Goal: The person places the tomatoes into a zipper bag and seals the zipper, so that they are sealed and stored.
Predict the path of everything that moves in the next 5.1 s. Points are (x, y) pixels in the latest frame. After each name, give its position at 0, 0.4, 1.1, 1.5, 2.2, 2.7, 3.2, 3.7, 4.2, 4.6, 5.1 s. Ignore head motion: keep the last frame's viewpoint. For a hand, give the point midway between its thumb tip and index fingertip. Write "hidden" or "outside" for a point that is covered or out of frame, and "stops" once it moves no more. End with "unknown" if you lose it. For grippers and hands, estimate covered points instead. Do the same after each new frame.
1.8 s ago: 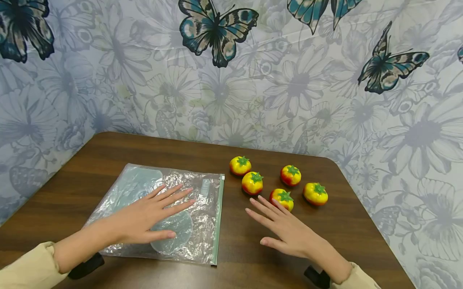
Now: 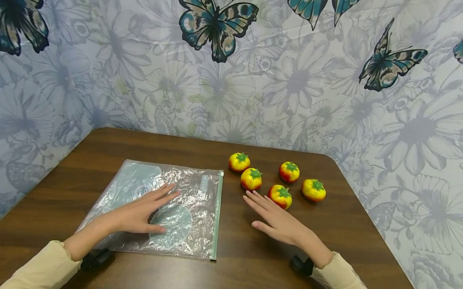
left hand: (172, 212) (174, 221) (172, 228) (172, 221) stops

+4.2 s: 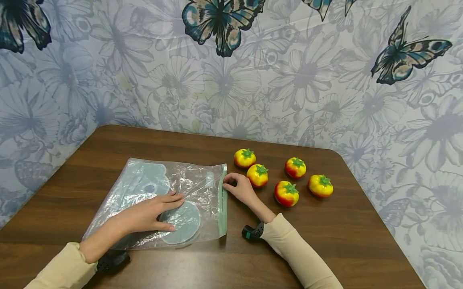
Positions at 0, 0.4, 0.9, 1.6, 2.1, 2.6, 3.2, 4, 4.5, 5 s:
left hand: (178, 217) (178, 216) (179, 217) (222, 195) (225, 210) (220, 221) (224, 213) (223, 217) (218, 211) (214, 206)

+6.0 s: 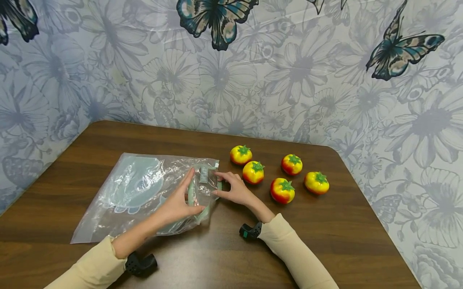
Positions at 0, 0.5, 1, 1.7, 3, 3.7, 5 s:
left hand: (198, 189) (199, 191) (201, 196) (201, 196) (201, 198) stops
right hand: (213, 184) (215, 191) (215, 190) (216, 191) (260, 183) (292, 183) (285, 191)

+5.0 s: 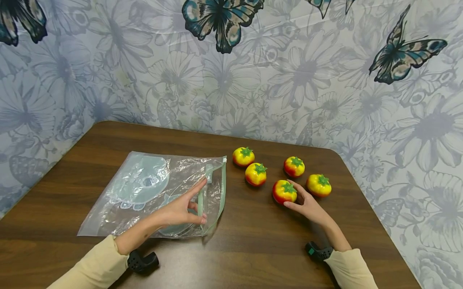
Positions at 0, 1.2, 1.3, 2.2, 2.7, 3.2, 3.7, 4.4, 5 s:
yellow and red tomato: (284, 193) (260, 187) (257, 187) (222, 186) (219, 189) (219, 190) (219, 191) (211, 188) (202, 188)
right hand: (287, 192) (263, 186) (259, 186) (222, 185) (219, 188) (220, 189) (226, 192) (219, 191) (212, 192)

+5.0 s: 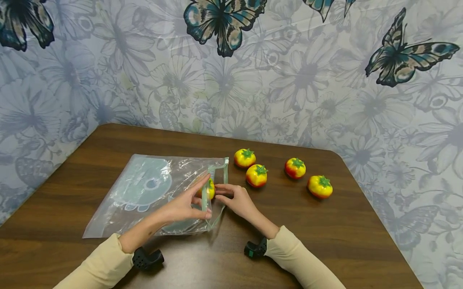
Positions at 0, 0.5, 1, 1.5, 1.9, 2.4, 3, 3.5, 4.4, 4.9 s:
yellow and red tomato: (204, 189) (196, 194) (189, 195) (183, 194) stops
right hand: (214, 193) (211, 199) (208, 204) (206, 208) (208, 196) (230, 182) (269, 159) (265, 167) (258, 174) (254, 175)

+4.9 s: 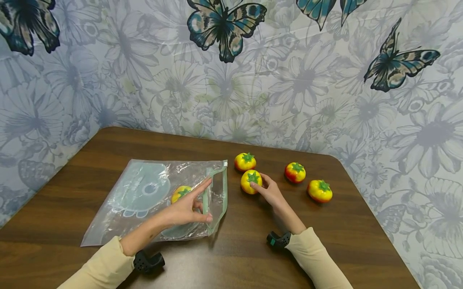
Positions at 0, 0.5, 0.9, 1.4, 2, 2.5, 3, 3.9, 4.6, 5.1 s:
yellow and red tomato: (251, 182) (244, 180) (232, 181) (222, 187) (220, 191) (219, 195) (218, 195) (205, 192) (195, 190) (191, 189)
right hand: (254, 179) (248, 177) (236, 178) (225, 182) (223, 187) (224, 190) (229, 194) (215, 194) (210, 194) (207, 199)

